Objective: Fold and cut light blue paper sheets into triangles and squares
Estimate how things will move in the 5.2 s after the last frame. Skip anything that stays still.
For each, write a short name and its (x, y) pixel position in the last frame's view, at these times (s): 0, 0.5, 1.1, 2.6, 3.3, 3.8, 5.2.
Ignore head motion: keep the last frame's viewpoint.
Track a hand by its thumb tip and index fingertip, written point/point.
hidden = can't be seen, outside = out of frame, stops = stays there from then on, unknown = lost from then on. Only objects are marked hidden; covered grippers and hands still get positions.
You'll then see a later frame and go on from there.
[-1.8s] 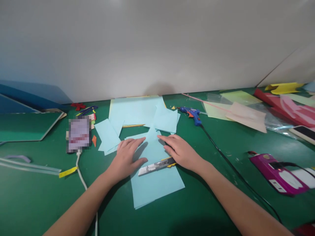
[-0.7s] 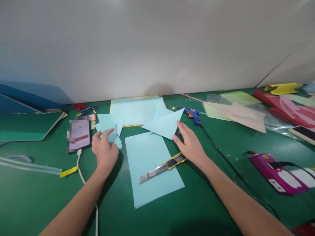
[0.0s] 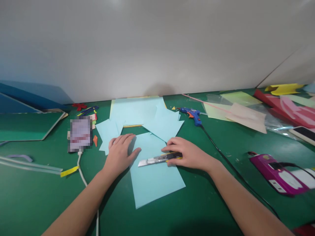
yellow and black utility knife: (164, 158) (167, 150) (179, 139) (186, 146) stops
light blue paper sheet: (155, 168) (155, 168) (150, 171) (155, 158) (155, 165) (156, 168) (157, 170)
left hand: (138, 147)/(136, 138) (132, 144)/(134, 135) (127, 143)/(128, 146) (136, 139)/(134, 140) (139, 144)/(129, 131) (143, 148)/(136, 134) (145, 153)/(148, 143)
right hand: (167, 164)/(162, 154) (167, 153)/(167, 150) (176, 140)/(175, 141) (165, 151)/(156, 150) (163, 152)/(154, 142) (151, 160)/(163, 163) (151, 160)/(155, 158)

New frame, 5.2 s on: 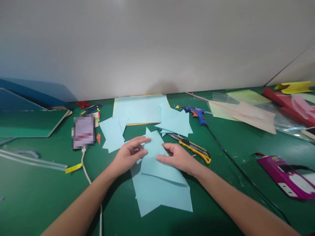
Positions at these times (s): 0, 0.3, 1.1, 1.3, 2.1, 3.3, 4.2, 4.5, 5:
light blue paper sheet: (160, 169) (160, 175) (163, 178) (164, 178) (164, 178) (154, 157) (152, 161) stops
left hand: (147, 152)/(151, 142) (149, 155)/(155, 143) (149, 159)/(155, 137) (149, 159)/(154, 135) (148, 159)/(148, 130) (138, 143)/(142, 140) (138, 144)/(142, 145) (138, 144)/(142, 145) (138, 147)/(141, 146)
right hand: (154, 159)/(158, 156) (156, 150)/(163, 157) (154, 155)/(166, 158) (154, 155)/(164, 158) (153, 158)/(157, 157) (158, 156)/(151, 139) (154, 166)/(144, 162) stops

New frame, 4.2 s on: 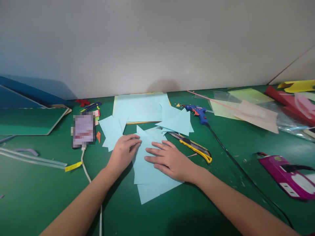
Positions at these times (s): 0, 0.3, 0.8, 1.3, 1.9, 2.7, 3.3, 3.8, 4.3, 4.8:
left hand: (138, 143)/(142, 143) (138, 143)/(142, 143) (138, 146)/(141, 145) (142, 148)/(141, 138) (142, 150)/(142, 139) (141, 149)/(141, 139) (142, 149)/(141, 140) (142, 149)/(141, 140) (141, 146)/(141, 140) (138, 146)/(140, 138)
right hand: (154, 165)/(144, 161) (153, 165)/(144, 161) (154, 165)/(144, 161) (153, 166)/(143, 162) (149, 141)/(144, 142) (149, 141)/(142, 135) (167, 157)/(163, 157) (173, 150)/(162, 148) (182, 156)/(178, 163) (170, 149)/(164, 146)

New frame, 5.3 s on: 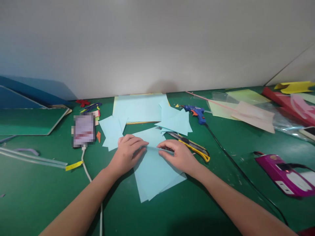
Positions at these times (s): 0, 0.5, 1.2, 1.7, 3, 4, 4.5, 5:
light blue paper sheet: (155, 164) (152, 134) (143, 164) (146, 165) (148, 153) stops
left hand: (144, 147)/(147, 144) (127, 135)/(130, 136) (131, 143)/(141, 146) (141, 148)/(148, 147) (146, 159)/(145, 153) (145, 161)/(150, 153) (145, 162)/(149, 154) (144, 159)/(149, 154)
right hand: (160, 151)/(157, 151) (184, 133)/(175, 125) (163, 158)/(157, 163) (165, 160)/(158, 165) (161, 153)/(163, 154) (163, 153)/(158, 143) (158, 163)/(150, 166) (148, 179)/(140, 173)

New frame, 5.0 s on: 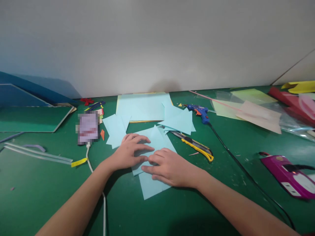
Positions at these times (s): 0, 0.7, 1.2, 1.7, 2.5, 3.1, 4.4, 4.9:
yellow and black utility knife: (193, 144) (193, 144) (193, 144) (193, 144) (193, 144) (186, 141) (189, 146) (188, 148)
left hand: (147, 156)/(152, 152) (148, 158)/(153, 152) (147, 158)/(153, 152) (147, 157)/(153, 151) (147, 156)/(153, 150) (153, 164)/(151, 143) (146, 147)/(151, 149) (146, 147)/(152, 149)
right hand: (151, 176)/(143, 170) (152, 174)/(150, 172) (172, 157)/(178, 167) unknown

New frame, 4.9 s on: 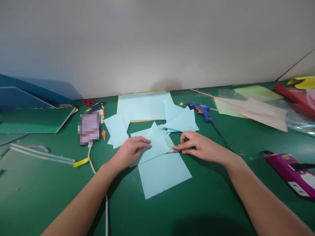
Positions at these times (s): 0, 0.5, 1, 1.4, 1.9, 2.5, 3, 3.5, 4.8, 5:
yellow and black utility knife: (189, 147) (184, 151) (176, 155) (167, 159) (162, 161) (159, 170) stops
light blue paper sheet: (154, 145) (154, 145) (154, 145) (155, 145) (154, 144) (156, 144) (158, 146) (156, 145) (175, 119) (174, 119)
small light blue paper rectangle: hidden hidden hidden hidden hidden (149, 140) (149, 139) (144, 137) (118, 128) (118, 126)
left hand: (147, 146)/(152, 149) (147, 146)/(153, 149) (147, 147)/(153, 149) (147, 147)/(153, 149) (146, 147)/(153, 149) (151, 160)/(154, 143) (147, 152)/(147, 131) (144, 147)/(143, 133) (123, 134)/(126, 130) (121, 135)/(129, 134)
right hand: (181, 150)/(171, 150) (176, 155)/(167, 156) (170, 161)/(162, 163) (165, 164)/(158, 165) (161, 166)/(154, 169) (157, 175)/(150, 171) (168, 147)/(160, 131) (165, 147)/(162, 137) (183, 127)/(182, 118) (177, 135)/(169, 130)

